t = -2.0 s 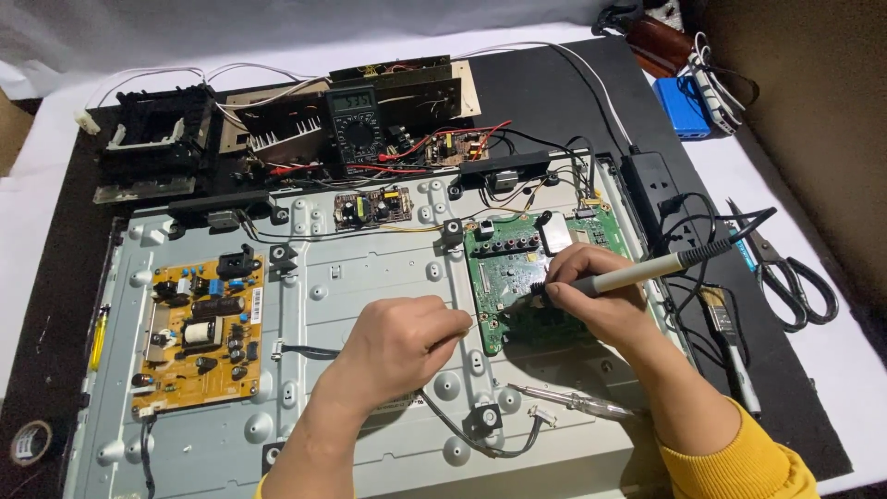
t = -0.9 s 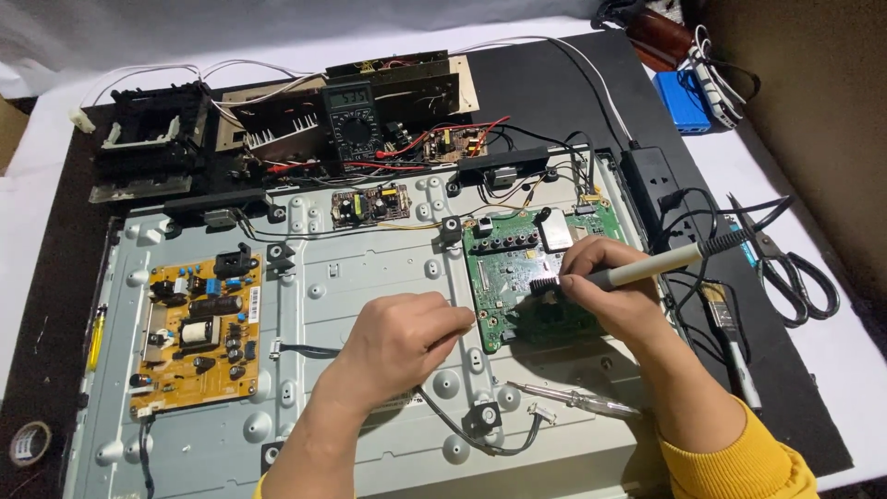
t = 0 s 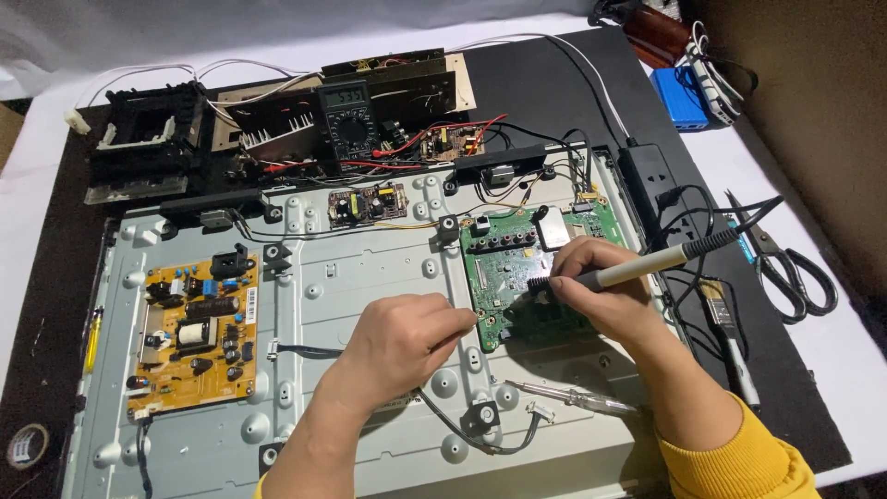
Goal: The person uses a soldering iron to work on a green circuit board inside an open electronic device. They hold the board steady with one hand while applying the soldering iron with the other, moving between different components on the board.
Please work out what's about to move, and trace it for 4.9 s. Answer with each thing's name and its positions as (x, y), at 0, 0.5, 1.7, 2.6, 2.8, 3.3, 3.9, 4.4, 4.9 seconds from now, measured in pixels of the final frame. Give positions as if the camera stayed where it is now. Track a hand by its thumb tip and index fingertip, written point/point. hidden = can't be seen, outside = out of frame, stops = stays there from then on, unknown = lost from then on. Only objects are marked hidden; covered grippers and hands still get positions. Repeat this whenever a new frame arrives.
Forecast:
soldering iron with light gray handle: (631, 269) (638, 267) (632, 267) (646, 261) (642, 261) (634, 266) (643, 260) (635, 265) (644, 257)
right hand: (550, 278)/(564, 286) (559, 270)/(567, 278) (553, 271)/(564, 279) (564, 265)/(576, 273) (561, 266)/(573, 276) (556, 272)/(567, 279) (560, 270)/(571, 276) (557, 272)/(566, 279) (568, 262)/(579, 275)

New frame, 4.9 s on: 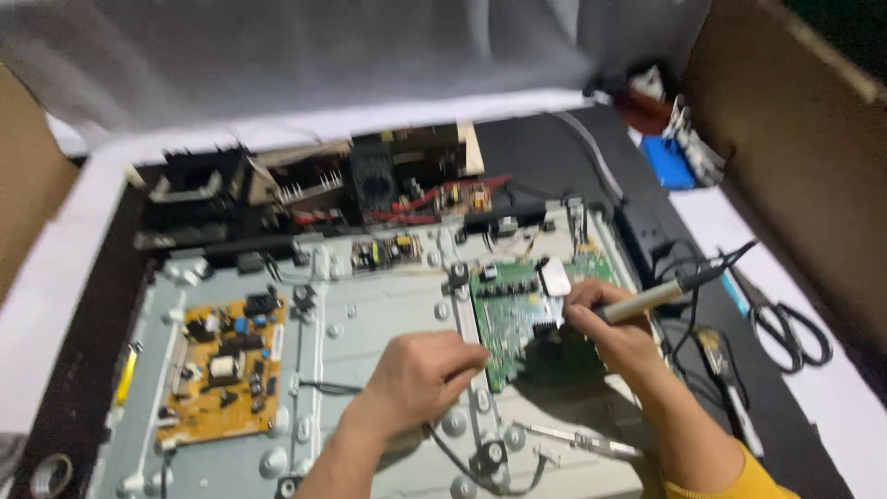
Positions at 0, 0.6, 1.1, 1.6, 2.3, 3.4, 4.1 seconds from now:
soldering iron with light gray handle: (636, 304) (732, 304) (823, 475) (779, 480) outside (862, 454) (661, 360)
left hand: (481, 364)/(489, 365) (476, 349)/(476, 340) (461, 339)/(468, 332) (480, 357)/(484, 349) (475, 349)/(480, 342) (476, 352)/(479, 339) (472, 365)/(491, 362)
right hand: (568, 308)/(579, 320) (666, 311)/(637, 306) (784, 440)/(816, 424) (762, 458)/(785, 438) (749, 460)/(773, 450) (829, 427)/(794, 407) (583, 363)/(596, 356)

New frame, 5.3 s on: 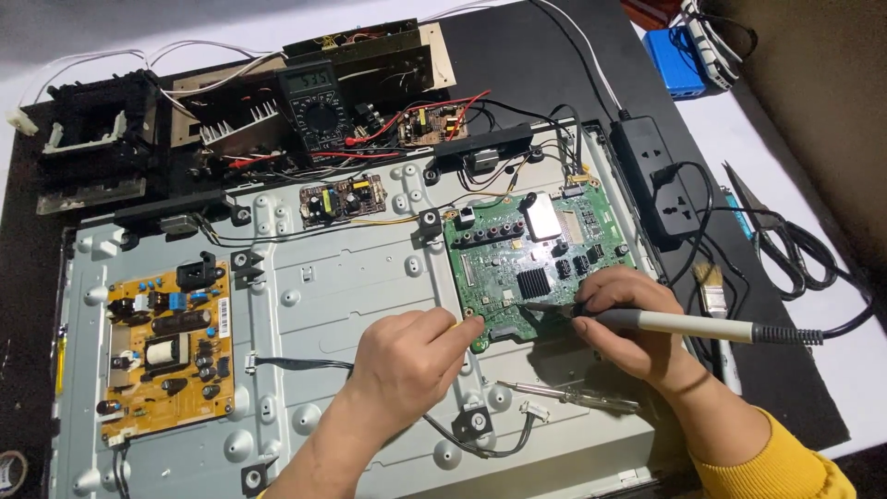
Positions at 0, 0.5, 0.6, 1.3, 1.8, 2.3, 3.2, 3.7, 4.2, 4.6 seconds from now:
soldering iron with light gray handle: (668, 323) (683, 324) (678, 323) (671, 323) (673, 326) (679, 340) (669, 347) (650, 340) (640, 339) (704, 303)
left hand: (460, 329)/(475, 328) (453, 335)/(475, 331) (456, 334)/(476, 330) (460, 330)/(480, 328) (467, 325)/(482, 326) (463, 325)/(483, 326) (470, 324)/(486, 323) (449, 318)/(470, 310) (445, 320)/(471, 312) (429, 291)/(446, 295)
right hand: (579, 318)/(592, 312) (590, 315)/(605, 314) (587, 315)/(604, 312) (580, 317)/(596, 315) (581, 317)/(598, 314) (585, 324)/(602, 323) (580, 327)/(596, 325) (568, 328)/(579, 312) (561, 328)/(571, 314) (627, 290)/(626, 284)

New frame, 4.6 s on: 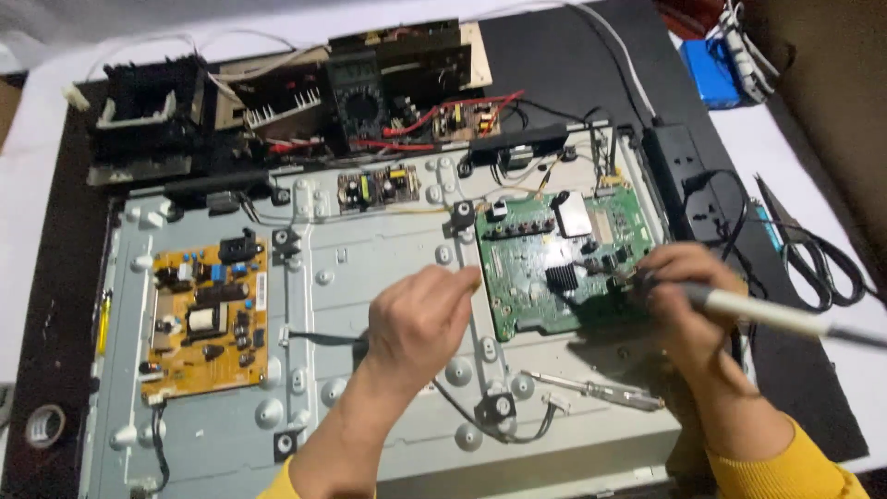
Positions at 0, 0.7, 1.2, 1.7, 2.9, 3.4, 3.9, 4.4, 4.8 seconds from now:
soldering iron with light gray handle: (739, 305) (880, 323) (792, 353) (766, 366) (695, 357) (691, 356) (705, 366) (689, 359) (688, 359)
small amber lump of rosin flux: hidden (471, 284) (535, 289) hidden hidden hidden hidden hidden hidden
left hand: (467, 277)/(483, 281) (461, 277)/(470, 270) (523, 302)/(549, 315) (535, 307)/(536, 306) (503, 315)/(512, 323) (505, 312)/(505, 326) (494, 311)/(507, 322) (501, 314)/(510, 322) (503, 316)/(513, 320)
right hand: (660, 289)/(659, 283) (778, 317)/(802, 296) (746, 334)/(777, 337) (648, 320)/(691, 318) (606, 318)/(626, 332) (602, 317)/(623, 329) (611, 323)/(633, 338) (601, 321)/(620, 332) (602, 321)/(623, 333)

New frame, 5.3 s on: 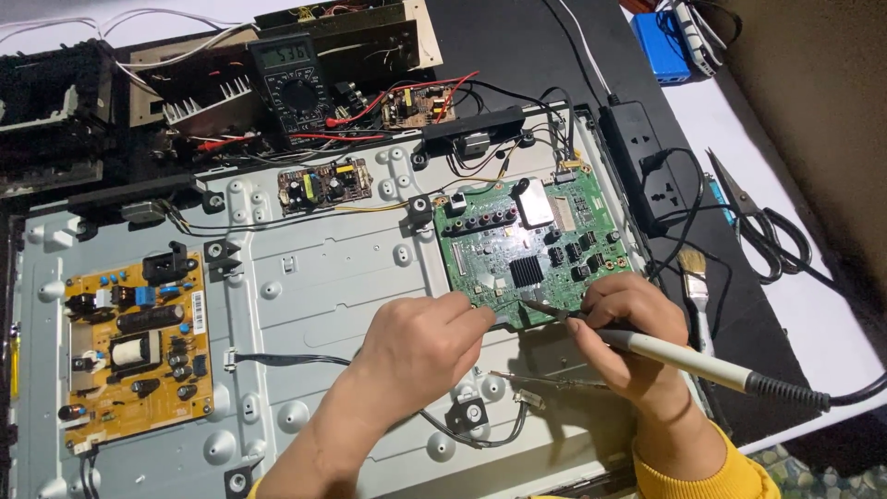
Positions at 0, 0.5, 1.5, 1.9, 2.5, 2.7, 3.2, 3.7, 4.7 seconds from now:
left hand: (469, 320)/(480, 328) (471, 319)/(476, 328) (472, 321)/(479, 329) (471, 324)/(480, 330) (468, 329)/(474, 343) stops

